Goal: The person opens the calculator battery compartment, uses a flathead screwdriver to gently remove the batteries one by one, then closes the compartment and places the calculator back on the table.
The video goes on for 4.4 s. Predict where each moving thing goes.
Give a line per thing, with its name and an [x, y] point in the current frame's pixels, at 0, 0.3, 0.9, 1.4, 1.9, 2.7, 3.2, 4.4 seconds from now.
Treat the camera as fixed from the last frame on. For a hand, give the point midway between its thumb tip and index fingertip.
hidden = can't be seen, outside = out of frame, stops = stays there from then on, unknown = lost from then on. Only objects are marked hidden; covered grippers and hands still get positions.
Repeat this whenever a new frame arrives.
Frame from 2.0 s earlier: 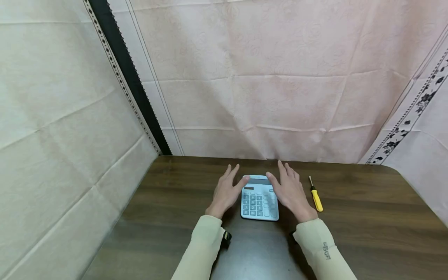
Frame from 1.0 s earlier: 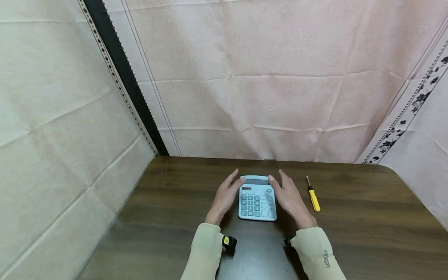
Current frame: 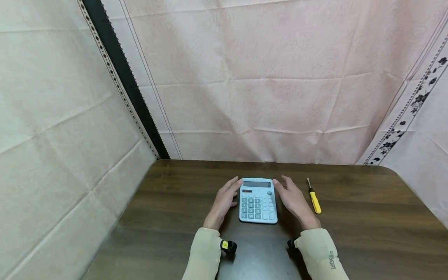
left hand: [237, 178] [236, 179] [237, 183] [238, 185] [240, 187] [239, 191] [239, 192] [240, 187]
right hand: [277, 178] [277, 180] [276, 186] [273, 193] [272, 195] [272, 194] [272, 192] [273, 189]

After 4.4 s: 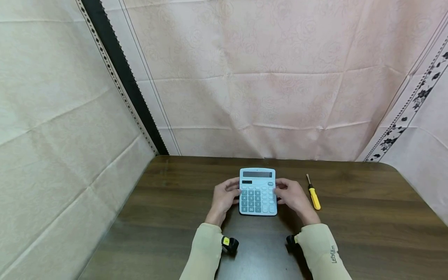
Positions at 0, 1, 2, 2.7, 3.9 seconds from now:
light blue calculator: [258, 191] [258, 184] [256, 181] [257, 180] [257, 193]
left hand: [240, 184] [238, 177] [236, 173] [237, 174] [239, 179]
right hand: [272, 186] [274, 178] [272, 176] [273, 177] [270, 181]

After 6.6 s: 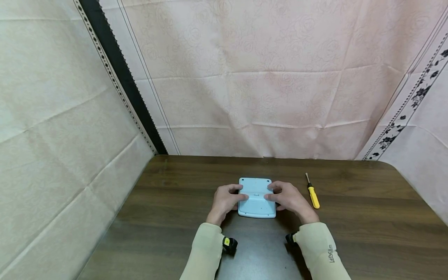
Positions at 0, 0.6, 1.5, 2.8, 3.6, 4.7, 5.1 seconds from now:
right hand: [266, 193] [264, 191] [257, 198] stops

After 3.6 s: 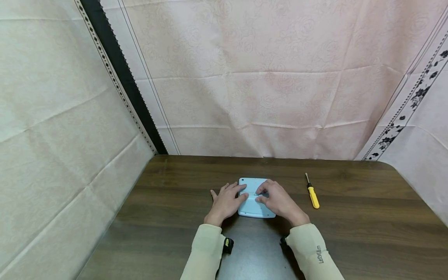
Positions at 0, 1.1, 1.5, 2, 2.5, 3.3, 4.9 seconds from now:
light blue battery cover: [253, 198] [254, 198] [255, 197] [254, 197] [257, 196] [265, 194] [285, 199]
right hand: [256, 198] [256, 197] [255, 196] [255, 196] [257, 192] [264, 188] [284, 194]

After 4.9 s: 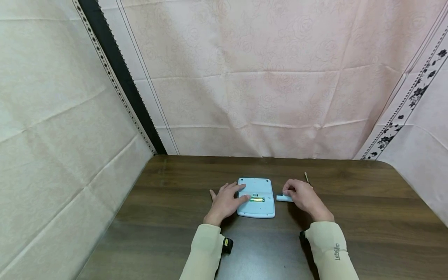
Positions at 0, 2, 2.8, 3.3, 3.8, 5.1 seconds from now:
yellow-handled screwdriver: [308, 180] [308, 180] [308, 180] [308, 180] [309, 190] [309, 190]
right hand: [284, 193] [291, 184] [303, 186] [305, 188] [308, 193] [311, 199]

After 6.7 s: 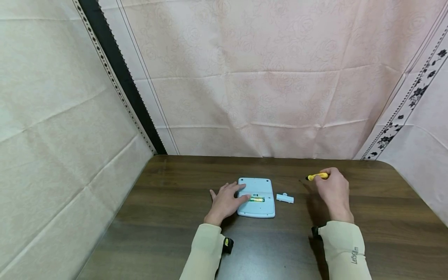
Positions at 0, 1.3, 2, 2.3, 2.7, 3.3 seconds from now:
yellow-handled screwdriver: [313, 177] [314, 175] [305, 174] [298, 174] [291, 175] [283, 176]
right hand: [319, 176] [316, 165] [307, 162] [301, 163] [295, 163] [288, 164]

